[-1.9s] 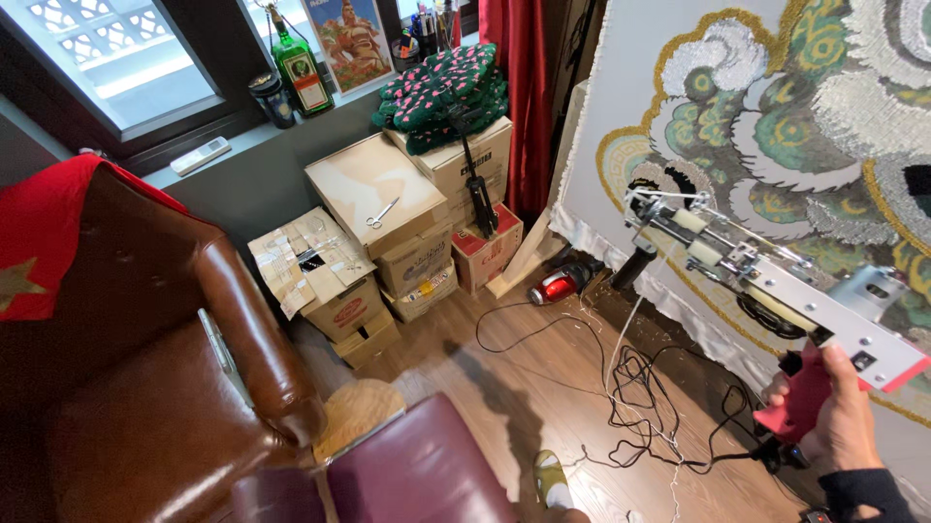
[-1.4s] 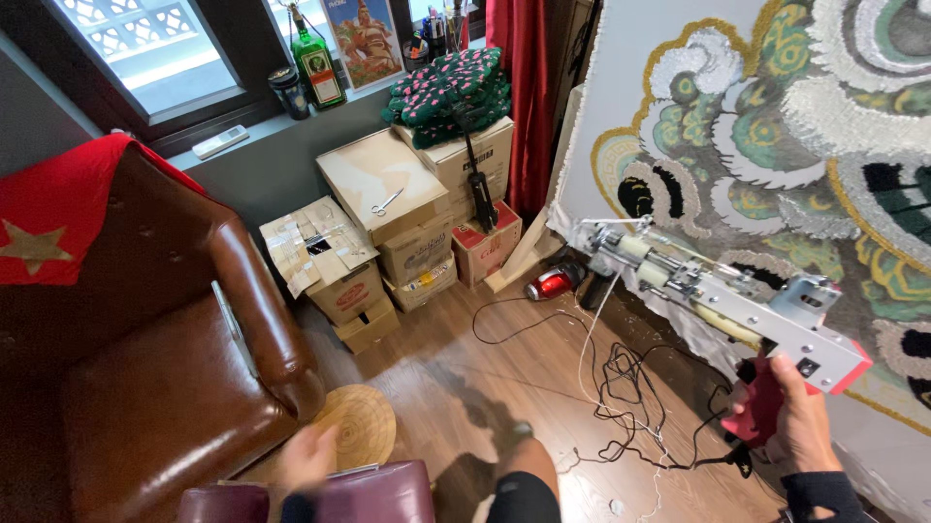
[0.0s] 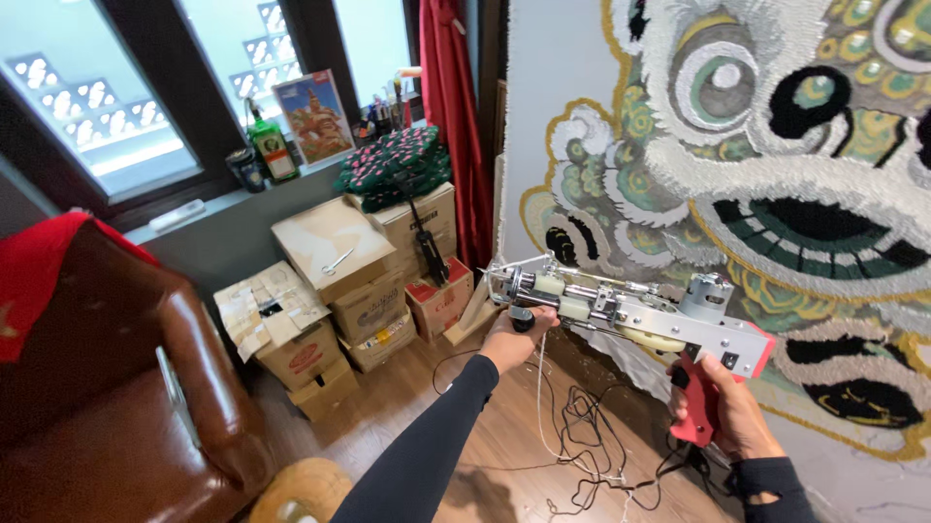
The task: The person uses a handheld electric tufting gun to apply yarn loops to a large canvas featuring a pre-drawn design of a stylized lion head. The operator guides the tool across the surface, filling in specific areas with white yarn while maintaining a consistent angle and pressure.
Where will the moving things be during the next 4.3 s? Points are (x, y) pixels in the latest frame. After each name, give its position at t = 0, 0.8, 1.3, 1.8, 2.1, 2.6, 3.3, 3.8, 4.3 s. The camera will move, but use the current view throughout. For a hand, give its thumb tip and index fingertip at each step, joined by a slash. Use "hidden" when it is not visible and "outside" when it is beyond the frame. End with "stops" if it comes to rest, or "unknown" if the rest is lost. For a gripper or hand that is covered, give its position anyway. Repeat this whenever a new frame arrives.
silver and pink tufting gun: (662, 323) (772, 327) (813, 314) (919, 272) (919, 267) outside outside outside outside
left hand: (553, 315)/(554, 315) (644, 304)/(635, 304) (692, 288)/(690, 280) (767, 248)/(770, 244) (787, 214)/(784, 221) (807, 203)/(804, 202) (819, 191)/(803, 204) (829, 155)/(825, 177) (831, 99)/(839, 109)
right hand: (708, 358)/(676, 373) (829, 371)/(785, 381) (871, 367)/(824, 373) outside outside outside (921, 331)/outside (929, 279)/(927, 289) outside/(920, 161)

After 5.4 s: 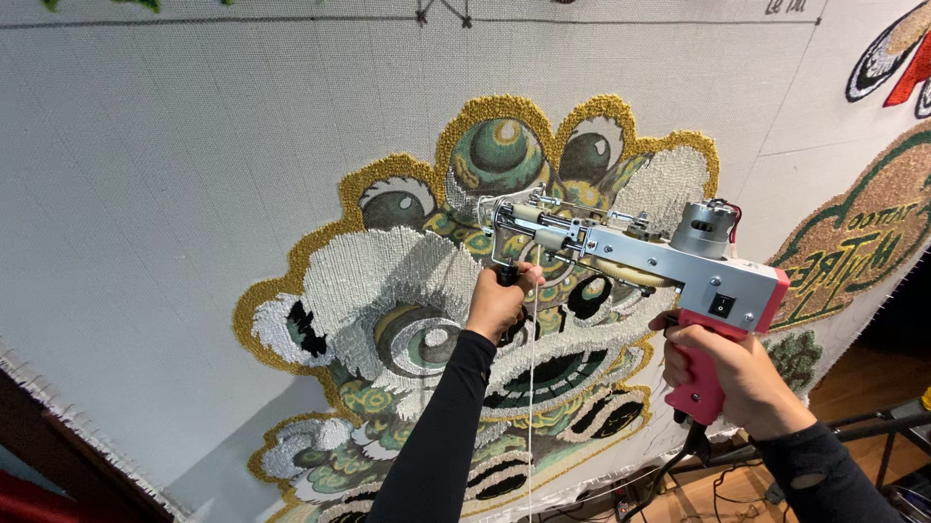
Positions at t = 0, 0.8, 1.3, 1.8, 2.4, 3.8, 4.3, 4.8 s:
silver and pink tufting gun: (662, 264) (653, 260) (652, 259) (650, 259) (650, 256) (588, 241) (586, 251) (577, 250)
left hand: (538, 270)/(539, 275) (537, 270)/(535, 279) (534, 272)/(532, 280) (534, 272)/(530, 279) (537, 270)/(526, 281) (506, 243)/(509, 251) (500, 238)/(505, 240) (496, 234)/(500, 234)
right hand: (676, 333)/(678, 339) (670, 327)/(664, 328) (670, 325)/(665, 330) (667, 324)/(661, 327) (668, 322)/(661, 325) (590, 302)/(581, 297) (586, 307)/(575, 299) (573, 305)/(571, 308)

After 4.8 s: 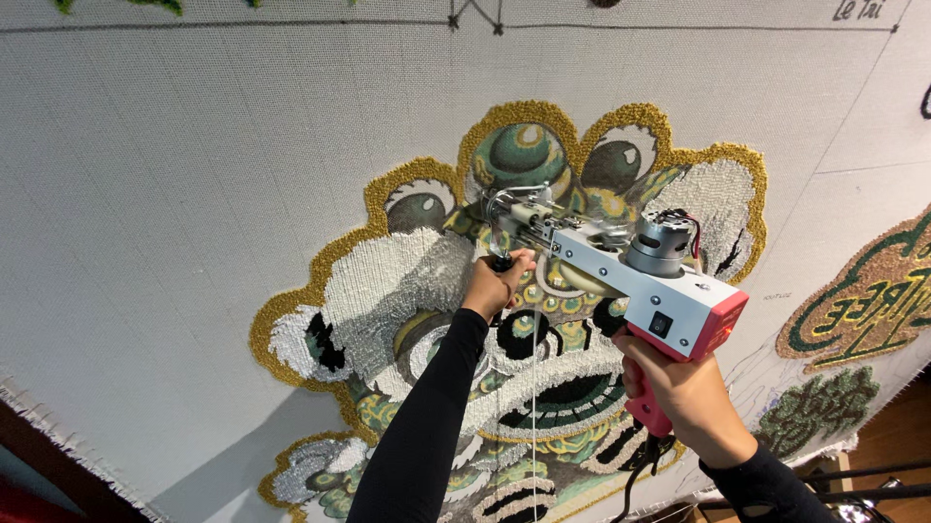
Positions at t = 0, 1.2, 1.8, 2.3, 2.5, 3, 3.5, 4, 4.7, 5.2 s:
silver and pink tufting gun: (623, 276) (584, 268) (593, 261) (585, 263) (583, 258) (588, 252) (579, 248) (587, 254) (714, 275) (730, 311)
left hand: (527, 254)/(531, 254) (516, 249)/(521, 246) (511, 245)/(518, 246) (508, 242)/(515, 240) (508, 240)/(517, 241) (511, 233)/(516, 228) (502, 236)/(510, 233) (500, 233)/(507, 226) (577, 286)/(585, 288) (584, 299)/(588, 292)
right hand: (624, 342)/(620, 345) (627, 338)/(631, 321) (623, 333)/(621, 312) (621, 337)/(614, 306) (624, 336)/(617, 303) (625, 328)/(620, 299) (618, 325)/(611, 296) (610, 318)/(614, 291) (749, 352)/(711, 313) (757, 402)/(711, 367)

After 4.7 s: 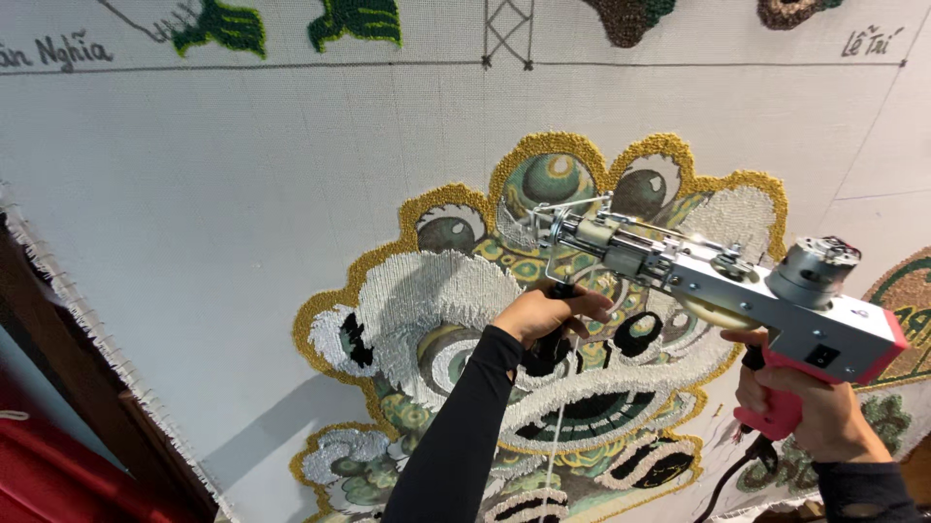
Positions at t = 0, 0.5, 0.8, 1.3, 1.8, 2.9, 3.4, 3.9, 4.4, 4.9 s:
silver and pink tufting gun: (727, 298) (744, 333) (727, 360) (734, 353) (730, 360) (717, 322) (716, 319) (706, 312) (667, 300) (643, 289)
left hand: (597, 301)/(605, 303) (604, 314)/(609, 308) (601, 332)/(602, 319) (599, 335)/(601, 344) (597, 346)/(604, 352) (594, 309)/(599, 320) (596, 315)/(597, 324) (594, 306)/(594, 315) (580, 287)/(578, 301) (566, 274)/(570, 276)
right hand: (759, 372)/(725, 334) (765, 421)/(725, 386) (754, 449)/(716, 418) (767, 447)/(723, 419) (758, 452)/(730, 436) (736, 406)/(699, 384) (734, 403)/(699, 382) (720, 394)/(689, 372) (664, 366)/(647, 349) (641, 353)/(636, 354)

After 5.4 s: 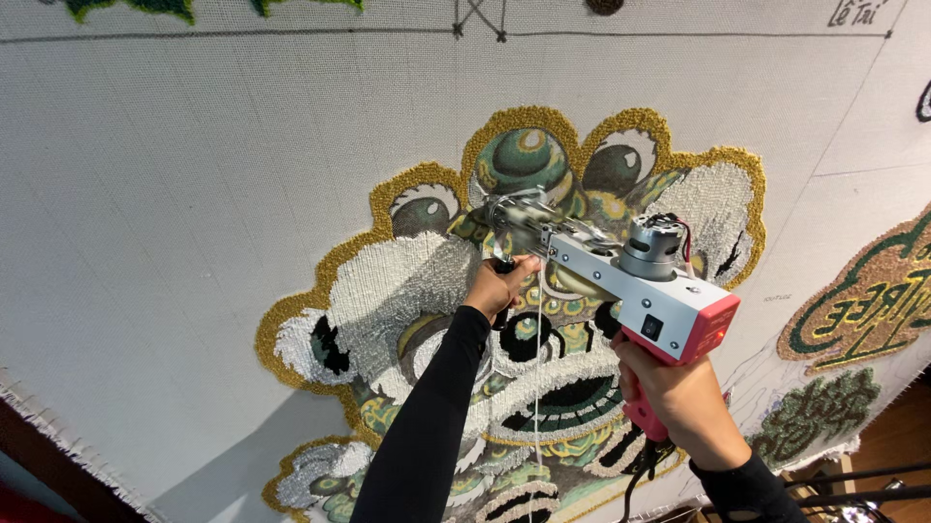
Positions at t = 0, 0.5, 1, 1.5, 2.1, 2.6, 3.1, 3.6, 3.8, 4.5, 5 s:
silver and pink tufting gun: (618, 279) (618, 280) (631, 282) (686, 295) (701, 306) (696, 302) (677, 291) (656, 279) (644, 276) (627, 283) (626, 279)
left hand: (531, 260)/(538, 262) (529, 260)/(533, 257) (535, 262)/(537, 256) (565, 283)/(568, 291) (574, 301)/(575, 308) (566, 309)/(571, 313) (556, 306)/(558, 309) (553, 295)/(545, 301) (555, 278)/(551, 288) (539, 261)/(543, 261) (536, 258)/(541, 257)
right hand: (621, 345)/(616, 346) (617, 348)/(612, 347) (633, 355)/(621, 347) (707, 375)/(675, 352) (724, 391)/(686, 366) (721, 390)/(687, 367) (704, 375)/(673, 358) (671, 360)/(647, 344) (658, 356)/(637, 341) (632, 352)/(622, 349) (629, 348)/(619, 345)

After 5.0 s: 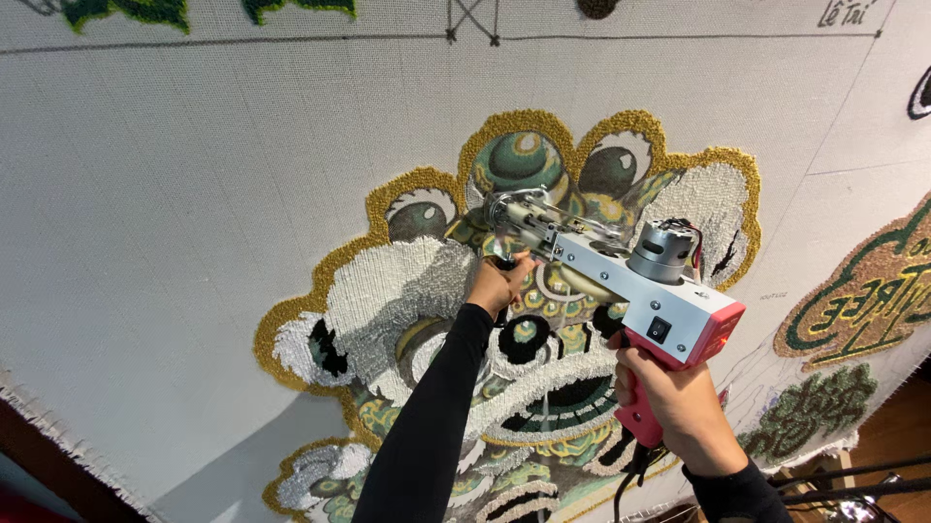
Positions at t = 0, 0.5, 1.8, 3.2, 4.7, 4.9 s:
silver and pink tufting gun: (623, 280) (657, 289) (694, 295) (632, 262) (708, 301) (709, 304)
left hand: (532, 260)/(538, 259) (554, 275)/(550, 265) (569, 301)/(573, 308) (532, 265)/(534, 273) (577, 296)/(576, 302) (580, 303)/(578, 301)
right hand: (626, 352)/(615, 348) (667, 365)/(643, 345) (718, 386)/(683, 362) (648, 334)/(637, 335) (735, 387)/(705, 378) (736, 391)/(702, 377)

